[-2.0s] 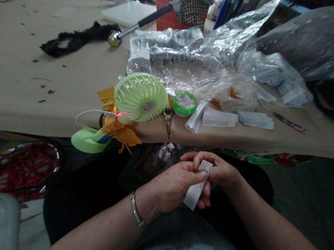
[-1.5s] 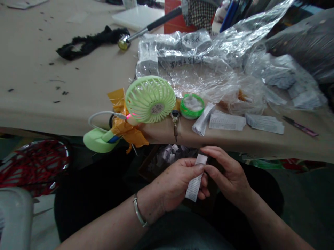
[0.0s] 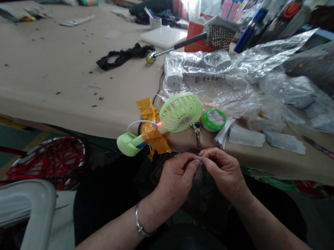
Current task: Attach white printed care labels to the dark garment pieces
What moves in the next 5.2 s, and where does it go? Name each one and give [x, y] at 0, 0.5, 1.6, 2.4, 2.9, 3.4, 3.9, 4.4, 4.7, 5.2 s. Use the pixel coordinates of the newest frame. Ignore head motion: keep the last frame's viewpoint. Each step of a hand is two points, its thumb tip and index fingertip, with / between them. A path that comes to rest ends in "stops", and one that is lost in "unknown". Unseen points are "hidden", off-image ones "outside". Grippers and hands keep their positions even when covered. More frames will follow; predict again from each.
bunch of white care labels: [198, 160] [200, 159] [189, 163] hidden hidden hidden hidden hidden hidden hidden
bunch of white care labels: hidden hidden hidden [227, 167] [223, 175] [233, 176] [232, 180] [234, 181] stops
left hand: [198, 162]/[203, 162] [197, 156]/[200, 160] [195, 164]/[198, 157] [235, 158]/[235, 161] [227, 165]/[231, 168] [237, 164]/[248, 169] [240, 168]/[243, 175] [243, 171]/[244, 177] [242, 171]/[242, 177] [240, 171]/[242, 177]
right hand: [203, 159]/[202, 162] [204, 156]/[202, 158] [227, 157]/[226, 147] [237, 181]/[232, 174] [242, 153]/[239, 149] [241, 186]/[232, 188] [272, 160]/[286, 143] [280, 159]/[281, 151] [273, 158]/[275, 148] [292, 160]/[286, 157]

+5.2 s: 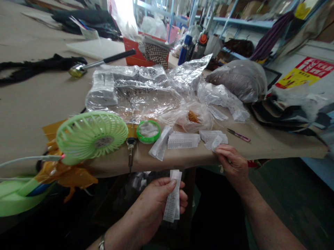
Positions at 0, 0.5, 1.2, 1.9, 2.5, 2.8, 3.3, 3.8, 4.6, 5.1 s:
bunch of white care labels: [173, 196] [166, 197] [163, 204] [162, 221] [154, 216] [148, 215] [134, 190] [131, 184] [130, 181] hidden
left hand: [179, 180]/[183, 185] [172, 183]/[175, 185] [169, 187]/[177, 192] [171, 203]/[177, 220] [163, 197]/[168, 208] [156, 195]/[164, 200] [133, 193]/[141, 192] [127, 183]/[134, 186] [126, 178]/[132, 183] [130, 191]/[136, 180]
right hand: [219, 155]/[215, 153] [174, 210]/[167, 215] [180, 194]/[177, 180] [170, 210]/[159, 193] [164, 197]/[159, 179] [156, 188]/[158, 190] [137, 187]/[140, 192] [135, 180]/[135, 185] [135, 176]/[134, 181] [148, 151]/[145, 139]

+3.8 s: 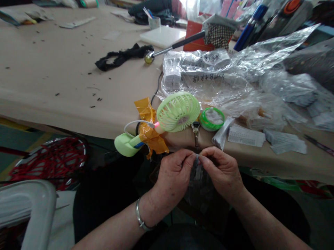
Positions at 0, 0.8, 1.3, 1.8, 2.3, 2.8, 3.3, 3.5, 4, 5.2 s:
bunch of white care labels: hidden hidden hidden hidden [225, 151] [219, 173] [223, 177] [227, 180] [231, 182] [221, 183]
left hand: [195, 157]/[199, 162] [194, 153]/[199, 159] [189, 165]/[192, 158] [194, 170]/[198, 169] [217, 162]/[223, 168] [224, 161]/[227, 162] [230, 164]/[237, 167] [234, 166]/[240, 169] [246, 171]/[244, 174] [231, 170]/[231, 173]
right hand: [201, 157]/[200, 161] [201, 154]/[199, 157] [220, 134]/[218, 122] [229, 150]/[230, 144] [230, 166]/[227, 164] [235, 155]/[241, 138] [245, 170]/[239, 170] [234, 188]/[228, 189] [234, 190]/[227, 191] [228, 195]/[221, 195]

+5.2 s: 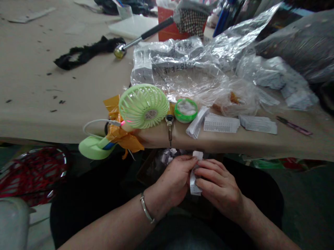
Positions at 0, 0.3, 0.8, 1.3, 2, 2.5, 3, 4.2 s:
bunch of white care labels: [196, 174] [195, 174] [196, 183] [195, 188] [186, 180] [175, 174] [171, 154] [171, 157]
left hand: [204, 160]/[205, 163] [202, 157]/[204, 162] [204, 166]/[211, 175] [207, 174]/[209, 187] [194, 164]/[199, 173] [182, 163]/[186, 175] [170, 154]/[175, 156] [168, 153]/[174, 158]
right hand: [202, 184]/[196, 185] [201, 184]/[195, 185] [208, 173]/[203, 157] [204, 179]/[194, 167] [197, 165]/[194, 152] [181, 159]/[183, 164] [174, 151]/[174, 154] [174, 156]/[172, 154]

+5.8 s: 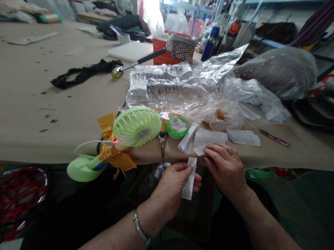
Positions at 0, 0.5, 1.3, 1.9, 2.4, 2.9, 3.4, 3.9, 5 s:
bunch of white care labels: [189, 178] [196, 181] [197, 187] [196, 190] [188, 187] [190, 198] [192, 206] [184, 199] [173, 193]
left hand: [195, 167]/[197, 168] [203, 169]/[208, 171] [203, 173]/[206, 178] [204, 176]/[209, 181] [193, 173]/[196, 178] [197, 182]/[205, 192] [201, 192]/[206, 205] [193, 185]/[198, 195] [181, 182]/[185, 192]
right hand: [206, 157]/[204, 151] [203, 188]/[196, 192] [233, 157]/[238, 144] [208, 199]/[204, 200] [194, 200]/[189, 203] [202, 192]/[196, 168] [200, 199]/[190, 187] [192, 189]/[187, 174] [177, 176]/[180, 181]

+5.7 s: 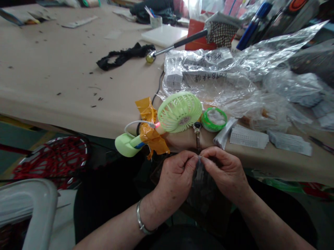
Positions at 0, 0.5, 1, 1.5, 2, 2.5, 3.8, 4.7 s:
bunch of white care labels: [199, 160] [199, 158] [199, 168] hidden hidden hidden hidden hidden
bunch of white care labels: hidden hidden hidden hidden hidden [228, 167] [232, 177] [229, 180]
left hand: [197, 159]/[202, 163] [195, 155]/[199, 161] [195, 161]/[198, 168] [190, 165]/[194, 164] [201, 171]/[206, 173] [233, 158]/[236, 161] [245, 169]/[244, 169] [239, 168]/[245, 173]
right hand: [202, 159]/[200, 161] [202, 156]/[201, 159] [208, 165]/[206, 165] [220, 129]/[220, 118] [225, 154]/[223, 147] [239, 187]/[232, 184] [243, 186]/[235, 183] [258, 188]/[257, 184]

